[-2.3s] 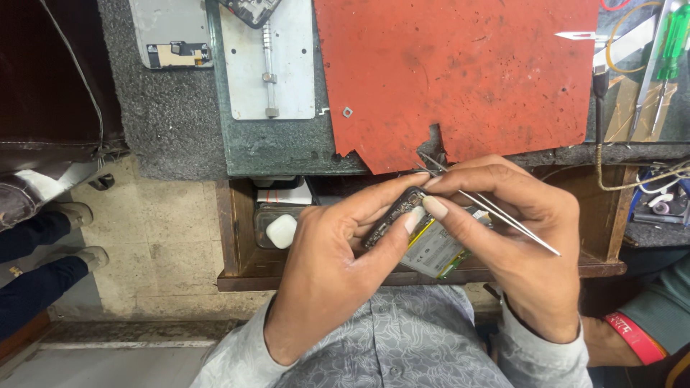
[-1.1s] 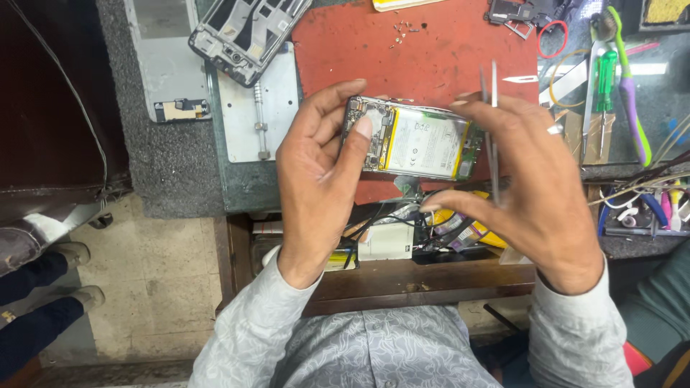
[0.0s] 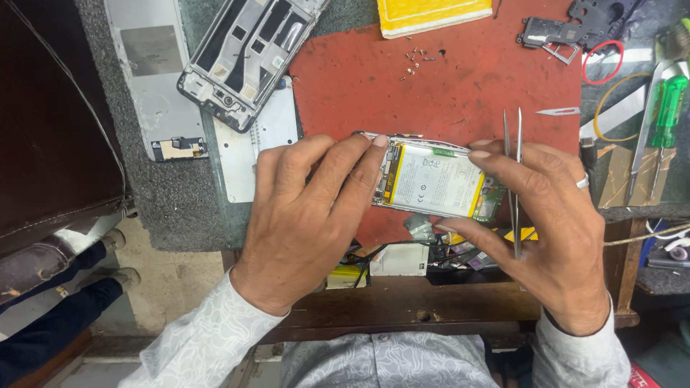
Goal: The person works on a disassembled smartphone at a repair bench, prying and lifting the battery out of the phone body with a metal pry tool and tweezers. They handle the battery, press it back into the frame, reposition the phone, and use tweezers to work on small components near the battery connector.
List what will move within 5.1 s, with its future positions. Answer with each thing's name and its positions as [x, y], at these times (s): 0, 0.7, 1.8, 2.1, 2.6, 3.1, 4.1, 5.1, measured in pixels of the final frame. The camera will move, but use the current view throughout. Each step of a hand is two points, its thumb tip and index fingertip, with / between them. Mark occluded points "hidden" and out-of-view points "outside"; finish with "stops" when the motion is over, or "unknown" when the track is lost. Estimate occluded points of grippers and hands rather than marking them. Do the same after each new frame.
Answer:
metal tweezers: [513, 183] [588, 183] [487, 136] [485, 140] [484, 147] [536, 110] [454, 87] [446, 87]
left hand: [365, 190]/[374, 142] [365, 184]/[377, 144] [369, 194]/[378, 159] [365, 193]/[375, 161] [369, 193]/[376, 161] [367, 197]/[377, 163] [360, 207]/[365, 179] [363, 217]/[364, 180]
right hand: [444, 223]/[481, 153] [520, 156]/[519, 118] [440, 143]/[438, 126] [437, 144]/[432, 128] [436, 150]/[431, 134] [464, 123]/[459, 110] [412, 134]/[411, 111] [412, 136]/[424, 110]

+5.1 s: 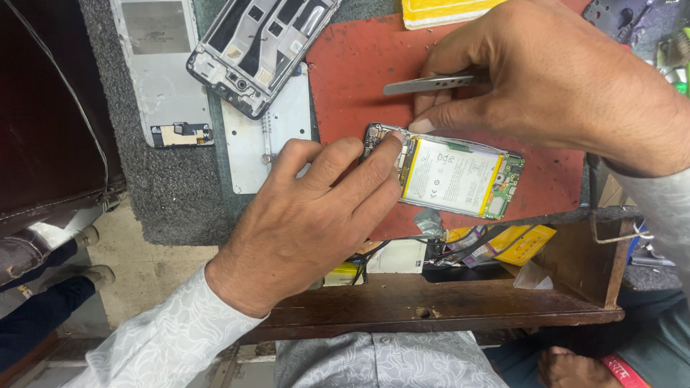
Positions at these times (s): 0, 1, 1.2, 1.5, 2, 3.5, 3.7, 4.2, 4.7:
opened smartphone body with battery: [443, 171] [443, 171] [443, 171] [443, 171] [443, 171] [456, 173] [457, 175] [456, 174] [453, 190]
metal tweezers: [464, 82] [465, 96] [464, 93] [464, 92] [470, 100] [546, 197] [547, 198] [539, 190] [532, 210]
left hand: [376, 211]/[381, 173] [374, 214]/[382, 175] [373, 211]/[381, 177] [372, 206]/[382, 173] [371, 205]/[379, 176] [426, 214]/[468, 142] [434, 214]/[490, 146] [444, 218]/[483, 113] [460, 186]/[461, 162]
right hand: [428, 130]/[439, 104] [440, 129]/[459, 110] [433, 130]/[466, 115] [436, 130]/[460, 112] [448, 131]/[462, 109] [483, 223]/[520, 139] [483, 224]/[521, 139] [484, 222]/[522, 149] [476, 221]/[531, 159]

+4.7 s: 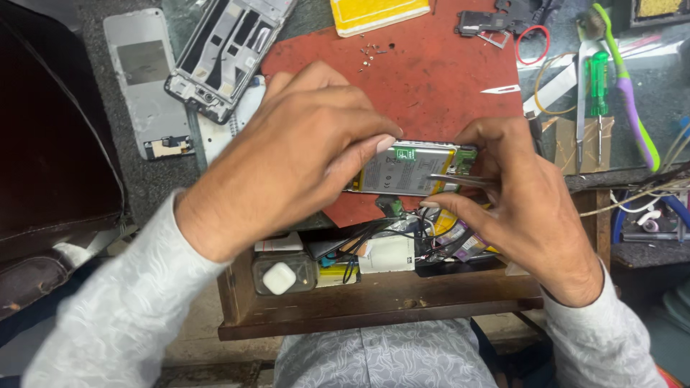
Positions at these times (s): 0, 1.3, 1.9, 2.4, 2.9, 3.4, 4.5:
metal tweezers: [480, 182] [481, 191] [482, 187] [483, 187] [483, 186] [482, 190] [503, 166]
left hand: [387, 157]/[389, 138] [384, 143]/[381, 131] [395, 154]/[383, 121] [406, 150]/[397, 113] [436, 152]/[430, 115] [447, 150]/[443, 111] [447, 143]/[438, 109]
right hand: [433, 199]/[471, 135] [431, 199]/[464, 139] [430, 199]/[460, 139] [431, 201]/[459, 140] [432, 200]/[459, 144] [433, 200]/[467, 147] [460, 161]/[456, 141]

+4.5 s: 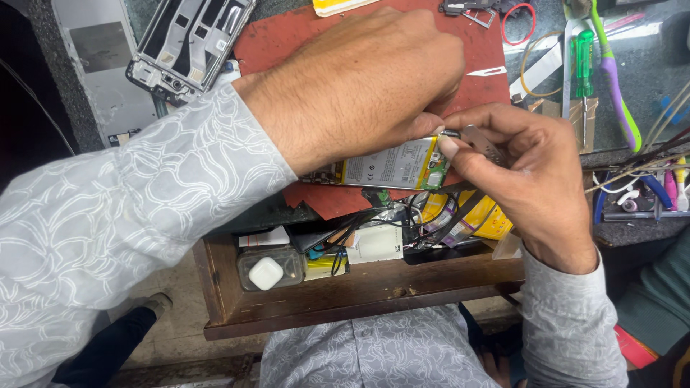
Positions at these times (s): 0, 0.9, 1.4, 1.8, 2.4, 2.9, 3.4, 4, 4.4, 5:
opened smartphone body with battery: [373, 164] [375, 166] [367, 157] [367, 153] [367, 149] [368, 151] [369, 159] [364, 161] [369, 171] [356, 164]
metal tweezers: [491, 151] [493, 151] [486, 147] [489, 160] [495, 186] [528, 219] [492, 99] [455, 90] stops
left hand: [434, 129]/[424, 93] [439, 135]/[426, 107] [341, 81]/[341, 58] [331, 178]/[318, 133] [328, 167]/[322, 138] [335, 181]/[321, 134] [330, 183]/[322, 137] [302, 199]/[278, 154] [343, 161]/[331, 102] [346, 164]/[331, 130]
right hand: [447, 147]/[442, 126] [449, 146]/[446, 137] [446, 135]/[440, 124] [493, 105]/[468, 109] [451, 130]/[441, 131] [494, 161]/[473, 144] [484, 97]/[488, 89] [390, 198]/[414, 135] [393, 198]/[435, 138] [377, 165]/[375, 140]

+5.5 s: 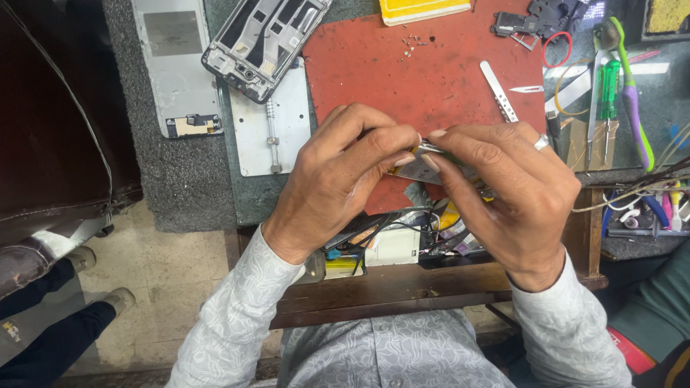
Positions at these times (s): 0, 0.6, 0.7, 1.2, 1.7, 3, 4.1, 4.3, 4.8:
opened smartphone body with battery: [425, 160] [425, 159] [424, 160] [422, 163] [427, 166] [435, 173] [437, 174] [430, 166] [420, 168]
left hand: [411, 161]/[416, 141] [410, 161]/[410, 139] [409, 162]/[409, 139] [409, 164]/[407, 147] [401, 173]/[410, 152] [402, 178]/[409, 164] [407, 171]/[390, 141] [405, 172]/[387, 146] [401, 171]/[386, 143]
right hand: [437, 157]/[443, 133] [436, 158]/[437, 136] [437, 159]/[434, 136] [436, 161]/[436, 137] [435, 163]/[438, 151] [446, 169]/[438, 169] [453, 179]/[434, 152] [448, 188]/[420, 157] [431, 189]/[405, 151]

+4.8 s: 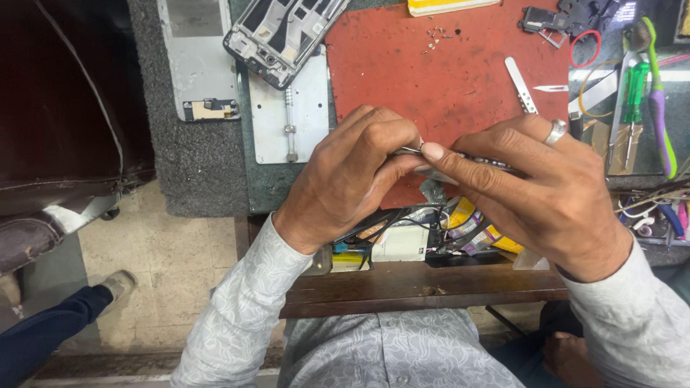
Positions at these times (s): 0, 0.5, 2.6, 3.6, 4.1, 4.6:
opened smartphone body with battery: [440, 163] [449, 158] [442, 142] stops
phone screen with green film: hidden hidden hidden [659, 79] [674, 107] [591, 174]
left hand: [419, 166]/[408, 136] [436, 144]/[384, 32] [409, 215]/[389, 156] unknown
right hand: [449, 185]/[428, 144] [472, 153]/[468, 88] outside [683, 143]/outside outside [572, 242]/[597, 178]

